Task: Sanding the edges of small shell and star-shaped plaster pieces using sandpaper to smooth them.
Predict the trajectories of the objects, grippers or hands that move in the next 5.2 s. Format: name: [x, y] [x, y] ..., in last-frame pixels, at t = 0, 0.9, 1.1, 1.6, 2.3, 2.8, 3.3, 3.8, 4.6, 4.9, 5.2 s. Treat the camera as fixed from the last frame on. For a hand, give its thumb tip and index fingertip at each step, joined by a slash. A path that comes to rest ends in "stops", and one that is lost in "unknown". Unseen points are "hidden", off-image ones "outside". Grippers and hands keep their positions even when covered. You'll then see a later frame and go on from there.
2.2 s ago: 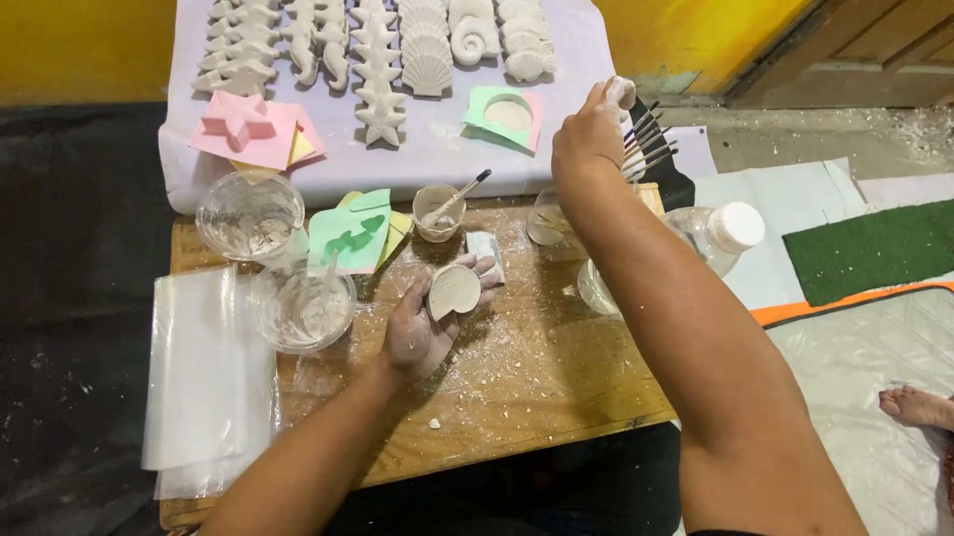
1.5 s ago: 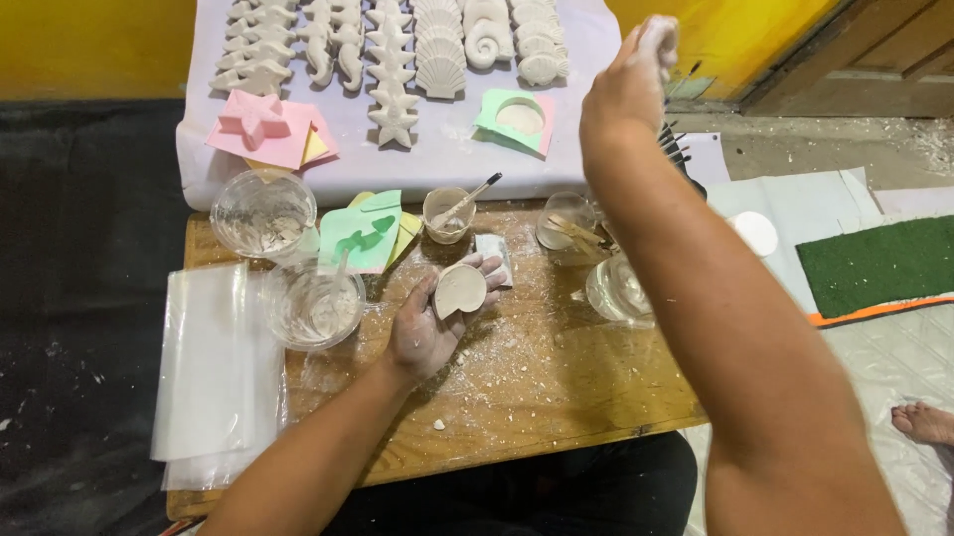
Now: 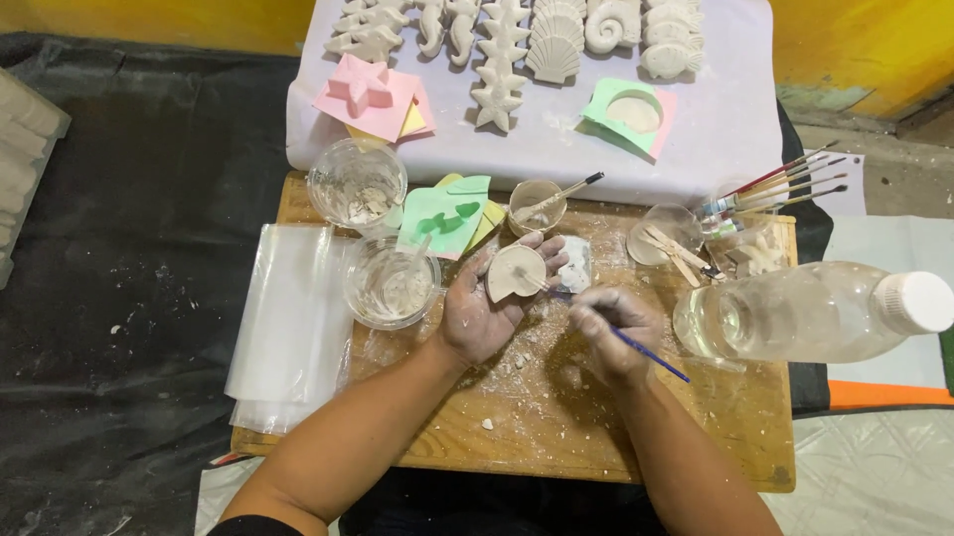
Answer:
blue-handled paintbrush: [611, 329] [610, 312] [605, 304] [599, 310] [607, 318] [612, 330] [619, 326] [627, 321] [627, 327] [619, 327] [630, 323]
left hand: [488, 254]/[539, 233] [499, 261]/[552, 246] [500, 261]/[556, 247] [503, 266]/[558, 248] [505, 265]/[559, 250] [505, 263]/[560, 250] [502, 268]/[555, 247] [504, 256]/[553, 249] [501, 261]/[551, 242] stops
right hand: [576, 314]/[578, 306] [571, 304]/[569, 299] [576, 294]/[573, 290] [567, 310]/[566, 302] [576, 312]/[568, 307] [573, 311]/[566, 307] [593, 311]/[583, 310] [604, 302]/[595, 301] [595, 310]/[589, 308] [588, 306]/[581, 306] [600, 301]/[594, 298]

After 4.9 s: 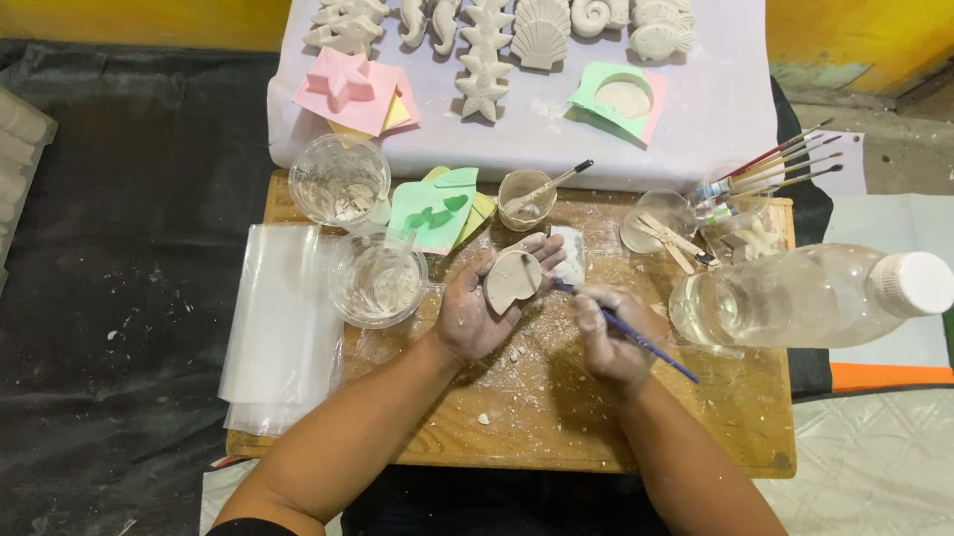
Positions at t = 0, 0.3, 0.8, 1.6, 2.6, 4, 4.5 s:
blue-handled paintbrush: [613, 319] [624, 314] [622, 319] [603, 331] [620, 319] [620, 340] [609, 334]
right hand: [580, 297]/[574, 297] [593, 292]/[587, 289] [592, 300]/[586, 302] [570, 307]/[569, 309] [590, 299]/[586, 295] [573, 326]/[570, 329] [577, 326]/[562, 329]

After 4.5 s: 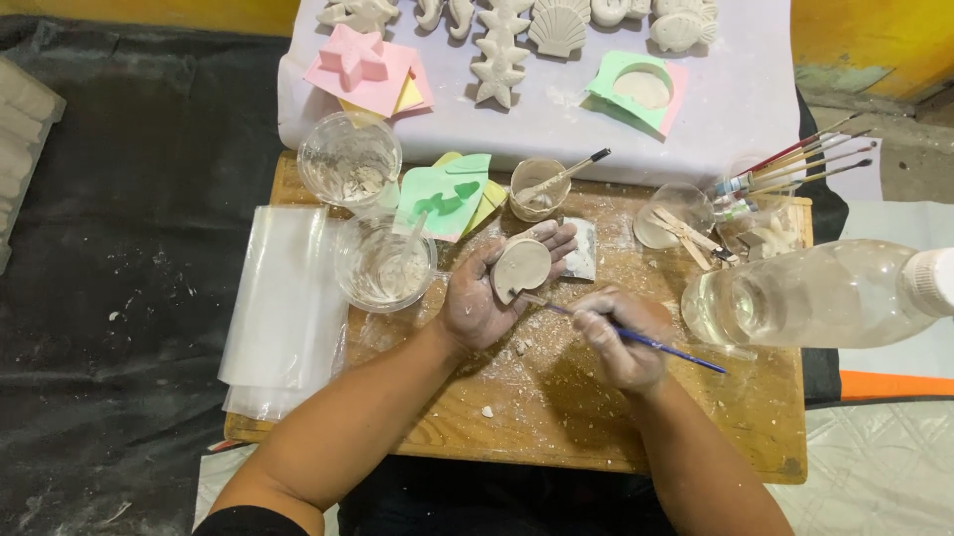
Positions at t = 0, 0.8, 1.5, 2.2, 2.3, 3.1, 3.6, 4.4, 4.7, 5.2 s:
white spiral plaster shell: [520, 266] [523, 272] [524, 273] [526, 272] [526, 273] [527, 283] [526, 281] [574, 271] [559, 253] [562, 249]
blue-handled paintbrush: [619, 331] [616, 320] [626, 301] [611, 321] [631, 305] [624, 330] [633, 301] [648, 301] [661, 321] [657, 321]
left hand: [500, 245]/[555, 222] [505, 248]/[560, 226] [505, 249]/[562, 230] [507, 252]/[566, 233] [505, 249]/[563, 231] [492, 238]/[559, 245] [490, 240]/[551, 239] [550, 279]/[556, 259] [531, 278]/[539, 257] [513, 278]/[527, 265]
right hand: [586, 321]/[571, 324] [581, 317]/[573, 321] [600, 290]/[588, 290] [565, 313]/[561, 312] [601, 289]/[588, 291] [588, 317]/[582, 318] [617, 296]/[596, 295] [622, 259]/[622, 250] [659, 301]/[619, 288] [646, 299]/[602, 298]

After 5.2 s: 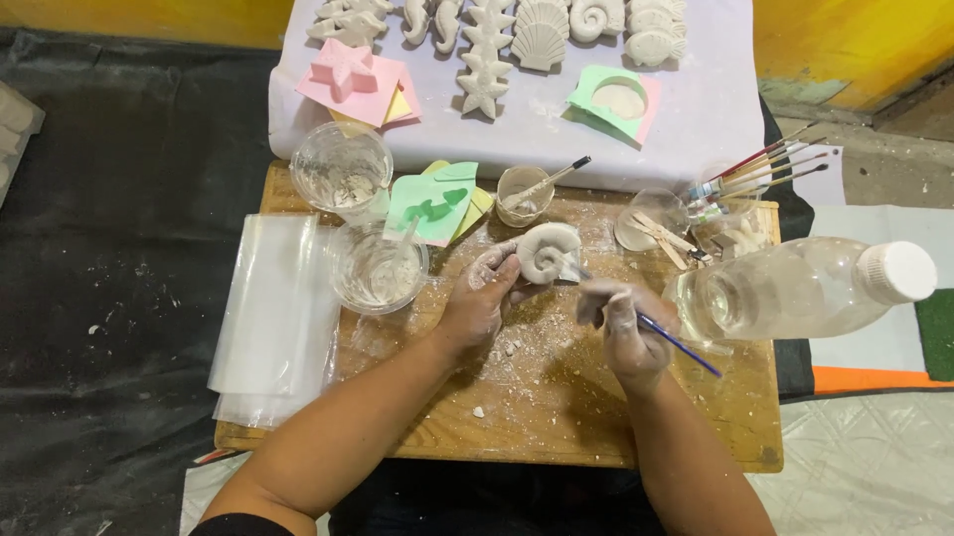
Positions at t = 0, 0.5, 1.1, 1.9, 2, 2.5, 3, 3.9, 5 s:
blue-handled paintbrush: [638, 317] [633, 320] [635, 320] [651, 323] [647, 324] [628, 333] [629, 333] [678, 299] [654, 322]
left hand: [500, 282]/[513, 269] [488, 285]/[492, 269] [519, 275]/[518, 250] [520, 275]/[518, 249] [522, 277]/[519, 250] [521, 281]/[519, 254] [512, 295]/[511, 271] [526, 283]/[530, 263] [510, 262]/[518, 241]
right hand: [628, 297]/[586, 298] [622, 300]/[583, 306] [618, 297]/[585, 300] [643, 301]/[608, 306] [637, 304]/[602, 309] [612, 316]/[579, 322] [606, 315]/[573, 320] [689, 279]/[642, 281] [657, 305]/[613, 307]

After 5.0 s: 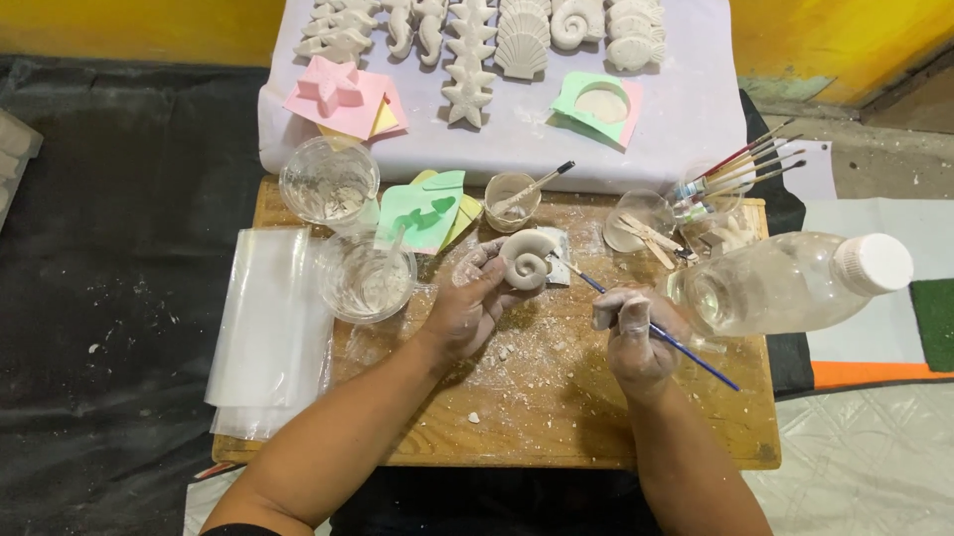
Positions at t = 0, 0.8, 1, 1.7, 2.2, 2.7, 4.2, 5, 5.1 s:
blue-handled paintbrush: [642, 320] [646, 313] [640, 312] [637, 335] [634, 336] [630, 329] [602, 342] [617, 337] [656, 321]
left hand: [501, 265]/[509, 244] [491, 261]/[511, 250] [494, 262]/[513, 251] [494, 261]/[519, 253] [491, 257]/[522, 250] [494, 263]/[525, 255] [465, 247]/[520, 241] [474, 261]/[521, 245] [474, 254]/[521, 240]
right hand: [644, 303]/[603, 307] [645, 290]/[603, 315] [635, 285]/[597, 313] [627, 312]/[591, 328] [629, 315]/[590, 328] [631, 316]/[592, 324] [583, 310]/[563, 331] [599, 317]/[574, 328] [640, 290]/[608, 306]

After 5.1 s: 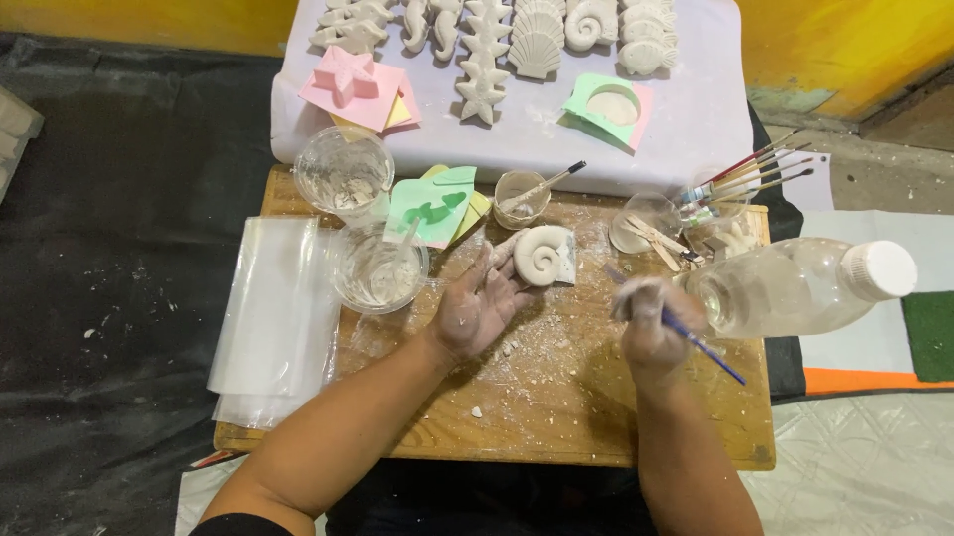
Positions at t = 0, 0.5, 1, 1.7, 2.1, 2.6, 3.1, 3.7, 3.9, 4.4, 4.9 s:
white spiral plaster shell: [541, 255] [532, 264] [535, 264] [574, 263] [549, 260] stops
blue-handled paintbrush: [668, 319] [576, 299] stops
stack of clear plastic bags: [276, 320] [276, 320] [276, 320] [276, 320] [276, 320] [276, 320] [276, 320] [276, 320] [276, 320] [309, 310] [308, 310]
left hand: [483, 250]/[529, 237] [501, 265]/[517, 257] [505, 268]/[518, 257] [512, 279]/[515, 275] [495, 269]/[511, 307] [507, 250]/[540, 251] [612, 328]/[622, 285] [564, 349]/[570, 322] [515, 366]/[512, 347] [271, 322]/[218, 311] [266, 357]/[224, 333]
right hand: [647, 288]/[615, 304] [589, 283]/[584, 267] [587, 265]/[581, 275] [595, 251]/[597, 250] [560, 245]/[571, 240] [578, 240]/[578, 233] [577, 263]/[600, 211] [572, 257]/[561, 274] [526, 292]/[529, 280] [351, 383]/[341, 358] [277, 425]/[285, 360]

